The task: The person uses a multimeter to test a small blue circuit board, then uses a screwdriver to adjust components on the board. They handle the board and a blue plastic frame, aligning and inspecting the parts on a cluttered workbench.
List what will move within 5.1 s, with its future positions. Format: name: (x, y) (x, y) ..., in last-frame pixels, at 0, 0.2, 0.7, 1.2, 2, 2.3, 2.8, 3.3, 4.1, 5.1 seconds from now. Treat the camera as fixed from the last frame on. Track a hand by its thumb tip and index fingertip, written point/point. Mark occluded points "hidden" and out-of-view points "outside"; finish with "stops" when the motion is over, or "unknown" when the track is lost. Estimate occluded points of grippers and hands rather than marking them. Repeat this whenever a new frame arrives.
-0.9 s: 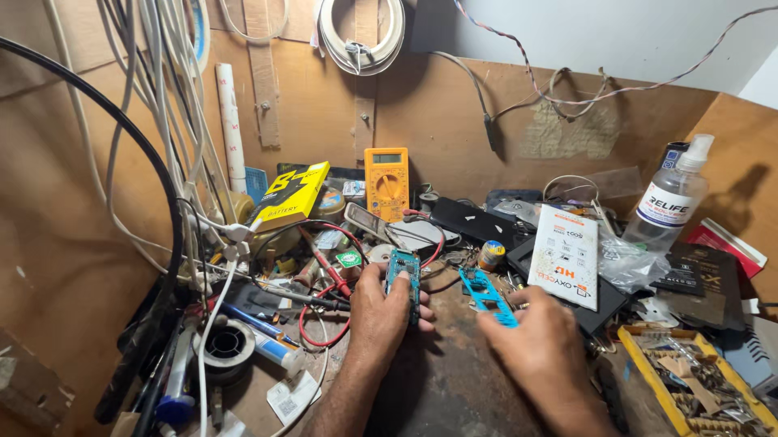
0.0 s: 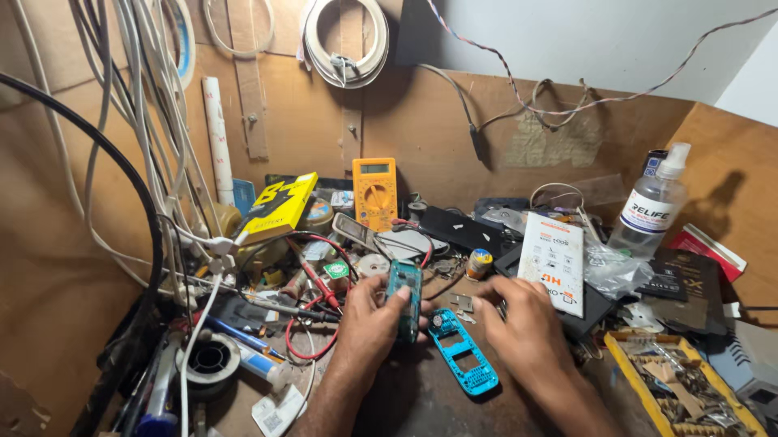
small blue circuit board: (405, 297) (405, 300) (402, 301) (405, 295) (417, 315) stops
small silver metal shield: (464, 302) (464, 302) hidden hidden (433, 287) (443, 293) (444, 291) (445, 272) (441, 283) (432, 291)
left hand: (405, 288)/(410, 283) (407, 290)/(411, 283) (372, 271)/(411, 284) (411, 291)/(417, 281) (383, 283)/(398, 283) (384, 283)/(398, 283) (381, 282)/(398, 282) (389, 282)/(399, 288) (408, 307)/(401, 288) (391, 288)/(404, 285)
right hand: (478, 304)/(485, 297) (461, 300)/(474, 290) (458, 308)/(477, 302) (464, 279)/(468, 279) (442, 291)/(438, 272) (446, 287)/(444, 281) (449, 285)/(444, 274) (455, 272)/(446, 270) (438, 298)/(439, 268) (438, 303)/(433, 277)

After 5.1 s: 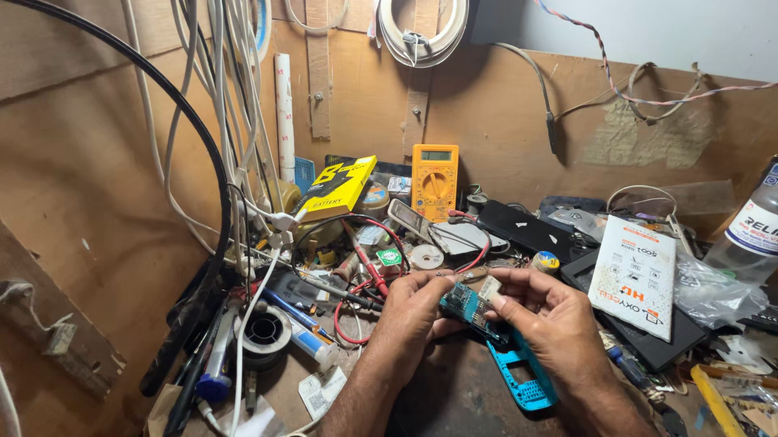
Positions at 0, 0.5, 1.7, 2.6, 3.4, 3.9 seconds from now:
small blue circuit board: (472, 311) (472, 309) (457, 290) (468, 289) stops
small silver metal shield: (490, 289) (480, 294) (489, 293) (474, 302) stops
left hand: (447, 281)/(459, 278) (445, 283)/(457, 278) (447, 285)/(466, 274) (452, 279)/(470, 266) stops
right hand: (495, 302)/(491, 274) (490, 302)/(486, 288) (509, 287)/(506, 284) (490, 296)/(487, 296) stops

